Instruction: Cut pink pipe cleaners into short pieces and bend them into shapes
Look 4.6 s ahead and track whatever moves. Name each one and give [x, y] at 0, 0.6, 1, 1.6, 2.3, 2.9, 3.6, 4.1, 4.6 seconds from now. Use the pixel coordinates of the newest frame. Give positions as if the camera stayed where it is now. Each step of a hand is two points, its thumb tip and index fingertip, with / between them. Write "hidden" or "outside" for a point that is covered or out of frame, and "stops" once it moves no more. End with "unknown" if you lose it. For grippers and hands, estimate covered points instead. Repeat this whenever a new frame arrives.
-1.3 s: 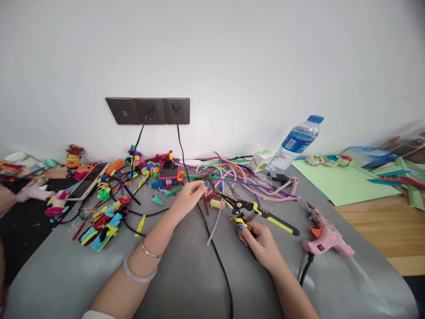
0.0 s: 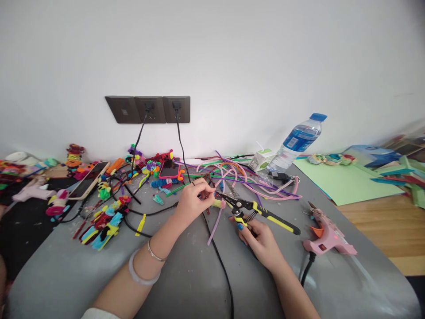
black and yellow wire cutter pliers: [243, 207] [244, 207] [244, 207] [243, 207] [245, 208] [241, 212] [236, 213] stops
left hand: [210, 193]/[212, 197] [211, 191]/[217, 190] [211, 192]/[214, 194] [211, 194]/[209, 198] [196, 182]/[194, 188] [207, 187]/[211, 185] [210, 188]/[210, 190] [213, 186]/[205, 190] [212, 189]/[211, 191]
right hand: [238, 223]/[231, 225] [239, 222]/[232, 225] [238, 222]/[232, 225] [236, 222]/[232, 226] [239, 222]/[236, 231] [236, 227]/[230, 228] [232, 229]/[226, 229] stops

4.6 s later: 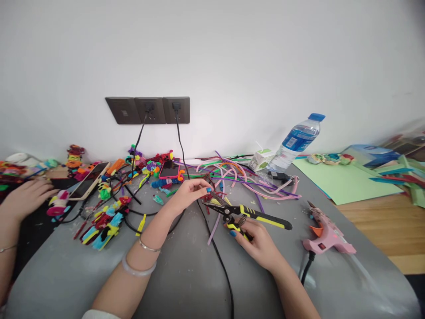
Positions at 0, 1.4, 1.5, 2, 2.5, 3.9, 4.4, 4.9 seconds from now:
black and yellow wire cutter pliers: [235, 214] [229, 224] stops
left hand: [212, 189]/[211, 191] [196, 214]/[190, 213] [195, 210]/[187, 209] [197, 199]/[191, 194] [198, 208]/[198, 206] [192, 207]/[185, 206] [195, 208]/[195, 204] [196, 211]/[195, 210]

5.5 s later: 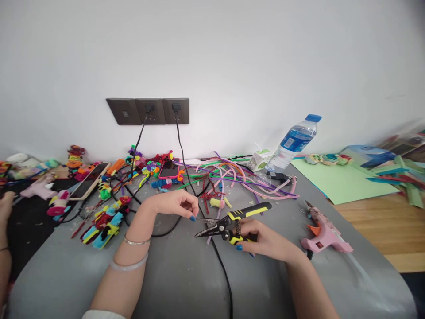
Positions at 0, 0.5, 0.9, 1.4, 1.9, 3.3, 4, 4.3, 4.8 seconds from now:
black and yellow wire cutter pliers: [230, 226] [236, 219] [236, 220] [234, 225] [236, 216] [259, 198] [252, 193] [248, 201] [248, 201]
left hand: [195, 220]/[191, 218] [206, 202]/[203, 202] [205, 208]/[201, 207] [200, 221]/[195, 218] [199, 207]/[191, 207] [194, 181]/[190, 181] [201, 189]/[200, 190] [200, 190]/[202, 191] [212, 208]/[214, 201]
right hand: [233, 245]/[239, 251] [237, 238]/[250, 247] [237, 239]/[247, 249] [239, 247]/[240, 253] [240, 231]/[236, 239] [252, 196]/[250, 200] [245, 205]/[246, 194] [222, 203]/[218, 202] [223, 207]/[216, 200]

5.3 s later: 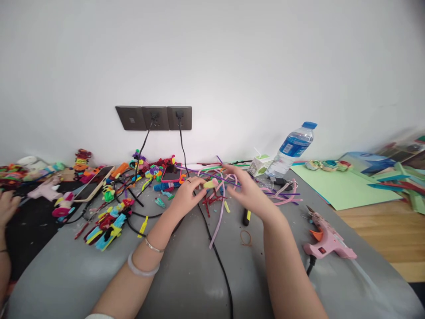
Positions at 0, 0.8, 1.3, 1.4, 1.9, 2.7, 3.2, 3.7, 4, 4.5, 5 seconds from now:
yellow and pink pipe cleaner coil: [211, 184] [209, 188] [215, 201] [216, 202] [212, 206] stops
short pink pipe cleaner: hidden [216, 169] [215, 147] [210, 153] [207, 182] [206, 171] [200, 166] [198, 167] [194, 169] [194, 171] [203, 178]
long pink pipe cleaner: hidden hidden hidden hidden hidden [219, 152] [243, 163] [214, 166] [211, 169] [210, 183] [221, 194]
left hand: [205, 189]/[207, 187] [203, 193]/[206, 192] [208, 204]/[210, 201] [209, 202]/[209, 196] [202, 187]/[207, 182] [197, 185]/[206, 184] [193, 182]/[201, 179] [202, 183]/[204, 175] [199, 178]/[201, 180] [196, 174]/[202, 176] [204, 185]/[207, 196]
right hand: [229, 184]/[221, 166] [230, 167]/[225, 170] [226, 155]/[219, 159] [223, 158]/[217, 162] [212, 169]/[208, 173] [222, 159]/[214, 151] [251, 145]/[262, 135] [223, 153]/[224, 152] [219, 160]/[218, 160] [218, 162]/[215, 168] [223, 155]/[217, 159]

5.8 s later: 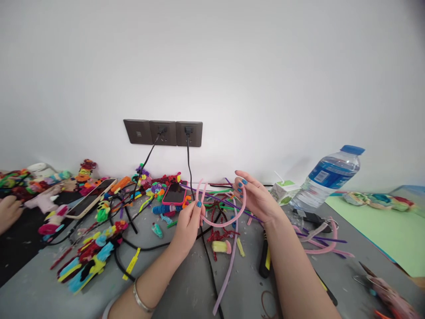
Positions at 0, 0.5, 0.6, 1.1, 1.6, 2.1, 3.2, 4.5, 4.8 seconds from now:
short pink pipe cleaner: [203, 197] [214, 206] [214, 207] [218, 212] [214, 199] [200, 183] hidden hidden hidden
long pink pipe cleaner: [228, 223] [233, 252] [233, 252] [233, 253] [230, 238] [216, 197] [215, 201] [220, 203] [219, 202]
left hand: [203, 201]/[204, 217] [212, 213]/[207, 230] [213, 215]/[208, 231] [216, 221]/[207, 235] [211, 210]/[216, 221] [218, 222]/[206, 193] [208, 212]/[216, 219] [215, 216]/[211, 230] [209, 212]/[207, 232]
right hand: [240, 182]/[235, 174] [226, 199]/[219, 190] [226, 198]/[221, 193] [224, 198]/[222, 197] [226, 191]/[227, 193] [224, 194]/[224, 195] [221, 196]/[218, 192] [230, 190]/[232, 193] [232, 183]/[235, 190]

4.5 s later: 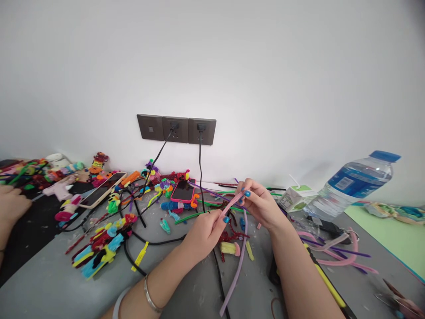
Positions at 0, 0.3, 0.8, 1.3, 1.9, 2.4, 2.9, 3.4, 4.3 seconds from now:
short pink pipe cleaner: hidden hidden hidden hidden hidden [228, 214] [203, 229] [190, 216] [179, 208]
long pink pipe cleaner: [231, 203] [231, 202] [236, 197] [238, 197] [249, 197] [253, 193] [233, 189] [218, 187] [209, 192]
left hand: [225, 216]/[221, 230] [220, 211]/[216, 232] [224, 211]/[221, 232] [222, 211]/[222, 226] [224, 218]/[232, 225] [213, 205]/[218, 215] [218, 203]/[218, 204] [200, 189]/[197, 191] [187, 181]/[187, 188]
right hand: [244, 190]/[245, 194] [246, 184]/[248, 191] [252, 178]/[255, 186] [258, 178]/[260, 184] [273, 175]/[273, 183] [280, 175]/[277, 182] [257, 182]/[256, 184] [240, 186]/[240, 186] [230, 198]/[233, 202]

